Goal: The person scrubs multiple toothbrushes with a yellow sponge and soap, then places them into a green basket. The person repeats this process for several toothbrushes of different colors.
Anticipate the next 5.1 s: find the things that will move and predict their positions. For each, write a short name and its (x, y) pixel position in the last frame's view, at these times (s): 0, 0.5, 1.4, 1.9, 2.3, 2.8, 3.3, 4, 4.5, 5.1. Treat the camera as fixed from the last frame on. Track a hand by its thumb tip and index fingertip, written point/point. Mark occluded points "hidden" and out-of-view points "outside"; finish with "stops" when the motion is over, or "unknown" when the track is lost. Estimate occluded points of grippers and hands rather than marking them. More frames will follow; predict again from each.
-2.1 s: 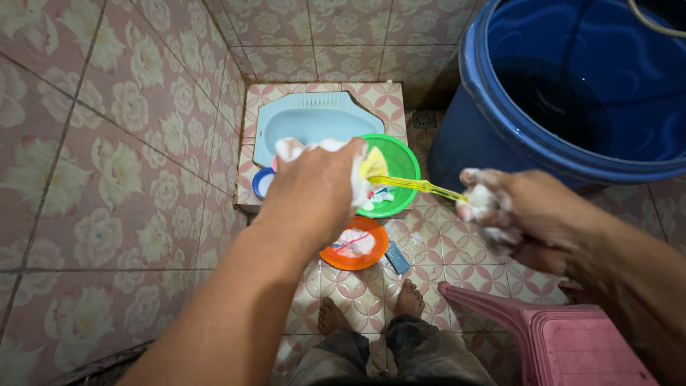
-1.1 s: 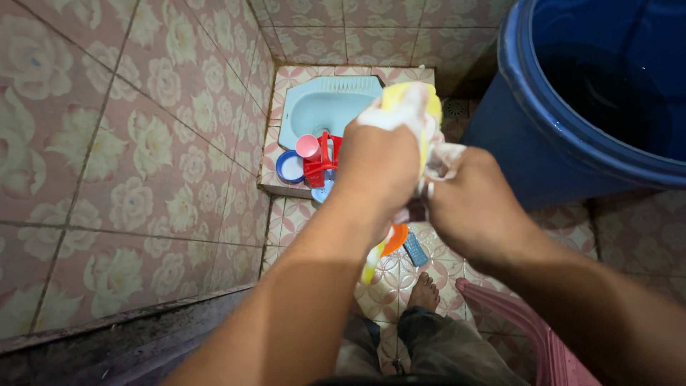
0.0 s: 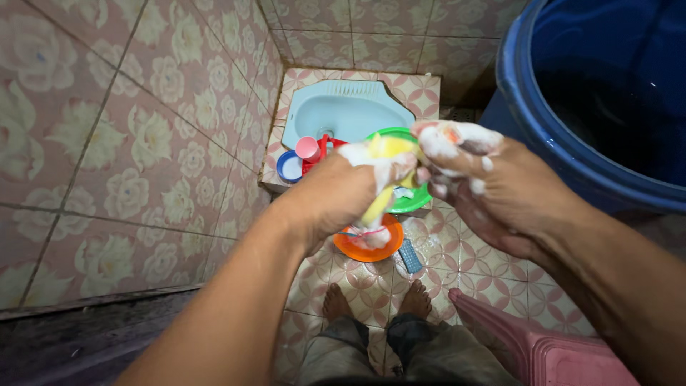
yellow sponge: (386, 166) (384, 157) (422, 145) (418, 143) (458, 141) (422, 130) (463, 113) (450, 113) (487, 131) (459, 132)
yellow toothbrush: (407, 163) (411, 165) (447, 164) (441, 154) (433, 151) (461, 147) (477, 140) (482, 129) (476, 148) (474, 149)
left hand: (414, 161)/(411, 149) (383, 181)/(378, 162) (426, 165)/(416, 161) (412, 167)/(414, 152) (461, 164)/(442, 138) (418, 142)/(417, 151) (482, 87)/(500, 104) (436, 141)/(455, 112) (443, 147)/(472, 116) (458, 168)/(452, 127)
right hand: (439, 144)/(424, 143) (463, 141)/(453, 149) (527, 98)/(540, 120) (515, 119)/(502, 131) (485, 135)/(486, 149) (546, 79)/(515, 128) (535, 72)/(527, 107) (564, 91)/(574, 107) (517, 130)/(522, 153) (510, 160)/(501, 158)

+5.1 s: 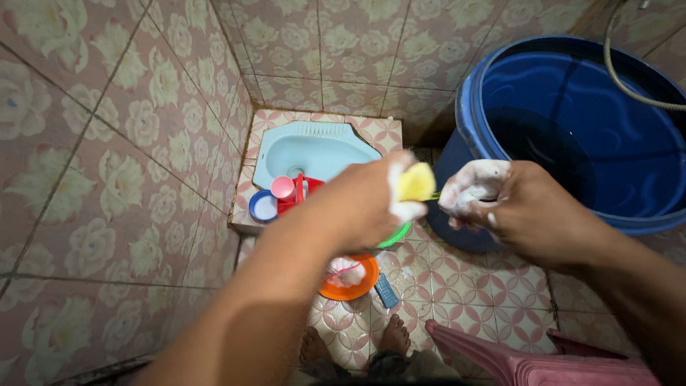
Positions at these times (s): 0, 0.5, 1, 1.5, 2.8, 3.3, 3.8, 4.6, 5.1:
yellow sponge: (415, 183) (377, 162) (386, 172) (434, 128) (441, 179) (359, 219) (313, 241) (299, 219) (301, 218)
yellow toothbrush: (429, 196) (411, 172) (442, 158) (446, 221) (434, 193) (415, 242) (378, 267) (339, 240) (323, 244)
left hand: (417, 215)/(409, 179) (385, 192)/(383, 173) (412, 189)/(407, 188) (438, 151)/(449, 104) (445, 201)/(443, 168) (369, 245)/(365, 232) (329, 252)/(330, 240) (313, 235)/(307, 222) (307, 231)/(304, 221)
right hand: (459, 205)/(452, 204) (502, 142)/(471, 154) (498, 126)/(481, 128) (438, 162)/(431, 189) (467, 162)/(451, 167) (481, 232)/(473, 238) (441, 264)/(430, 273) (415, 254)/(410, 258) (389, 245)/(394, 243)

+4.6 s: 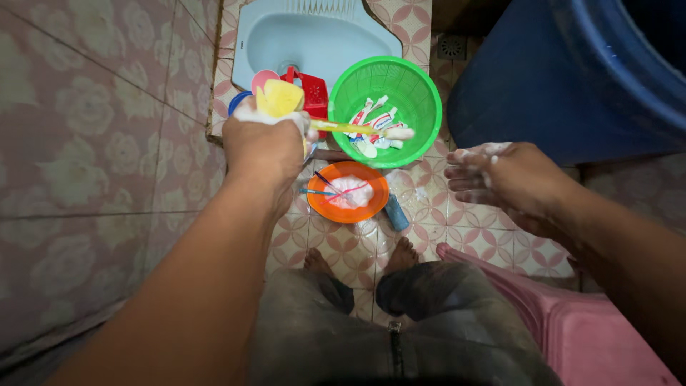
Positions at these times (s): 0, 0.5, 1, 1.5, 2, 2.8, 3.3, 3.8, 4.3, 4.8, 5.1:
yellow sponge: (279, 99) (288, 102) (290, 141) (313, 177) (305, 178) (230, 92) (213, 86) (187, 78) (503, 74) hidden hidden
yellow toothbrush: (348, 129) (320, 141) (310, 189) (330, 200) (334, 202) (349, 201) (349, 201) (349, 201) hidden hidden hidden
blue toothbrush: hidden hidden hidden (399, 128) (399, 128) (405, 121) (410, 128) (378, 176) (509, 129) outside outside
left hand: (303, 125)/(293, 103) (298, 122)/(293, 107) (293, 159)/(291, 142) (311, 188)/(312, 176) (308, 191)/(302, 191) (218, 108)/(210, 107) unknown
right hand: (465, 154)/(452, 161) (416, 141)/(423, 138) (439, 131)/(439, 119) (435, 130)/(436, 118) (428, 131)/(440, 113) (417, 133)/(422, 118) (431, 144)/(435, 135) (402, 199)/(385, 189) (597, 57)/(534, 119) outside outside

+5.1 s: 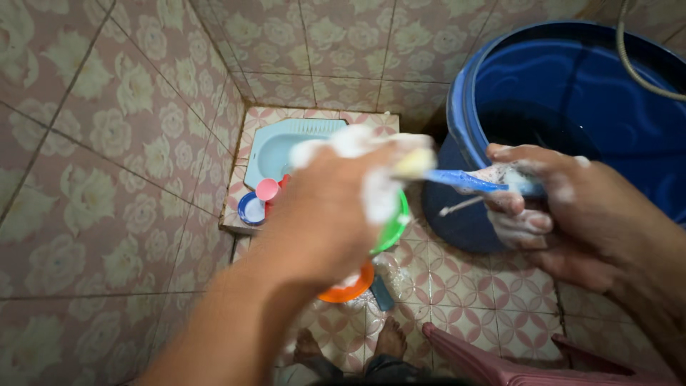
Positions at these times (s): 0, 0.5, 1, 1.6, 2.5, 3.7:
yellow sponge: (412, 163) (417, 184) (393, 178) (440, 212) (398, 145) (400, 146)
blue toothbrush: (445, 177) (444, 181) (443, 178) (460, 161) (470, 251) (456, 228)
left hand: (397, 178)/(426, 146) (409, 186)/(417, 207) (400, 192)/(403, 181) (447, 164)/(424, 161) (428, 165)/(402, 118) (407, 142)/(415, 117)
right hand: (502, 153)/(503, 181) (494, 154)/(488, 163) (510, 153)/(494, 159) (472, 157)/(450, 152) (423, 206)/(413, 200) (450, 145)/(438, 173)

